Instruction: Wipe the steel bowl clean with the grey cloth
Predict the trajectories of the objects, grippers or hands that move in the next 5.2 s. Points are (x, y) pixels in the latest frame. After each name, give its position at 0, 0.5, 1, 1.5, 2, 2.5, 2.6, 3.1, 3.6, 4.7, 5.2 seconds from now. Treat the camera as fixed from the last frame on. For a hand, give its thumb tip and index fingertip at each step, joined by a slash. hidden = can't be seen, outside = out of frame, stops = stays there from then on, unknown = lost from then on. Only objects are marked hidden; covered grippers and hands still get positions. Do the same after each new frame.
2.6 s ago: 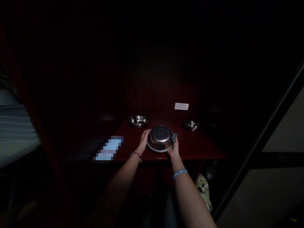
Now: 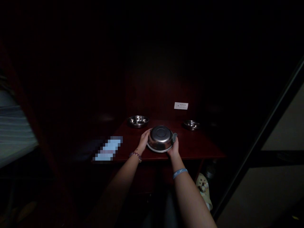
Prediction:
right hand: (173, 135)/(169, 133) (173, 134)/(169, 133) (173, 134)/(169, 133) (173, 134)/(169, 133) (174, 135)/(170, 133) (174, 135)/(169, 133) (174, 135)/(169, 133) (176, 135)/(171, 131) (173, 134)/(169, 133) (174, 134)/(169, 133) (176, 134)/(176, 133)

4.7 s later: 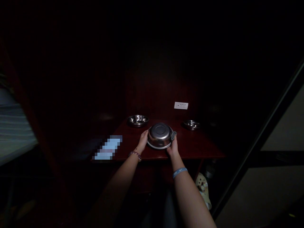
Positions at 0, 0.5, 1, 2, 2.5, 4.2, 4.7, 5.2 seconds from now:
grey cloth: (173, 135) (177, 132) (170, 130) (152, 130) (155, 129) (154, 130) (163, 130) (151, 132)
left hand: (149, 130)/(152, 130) (148, 131)/(151, 132) (148, 131)/(150, 132) (149, 131)/(150, 133) (148, 132)/(150, 133) (148, 132)/(149, 133) (145, 132)/(147, 134) unknown
right hand: (173, 133)/(169, 132) (176, 134)/(175, 133) (170, 132)/(173, 128) (150, 139)/(151, 129) (154, 136)/(156, 128) (154, 138)/(154, 129) (162, 136)/(164, 129) (152, 141)/(150, 132)

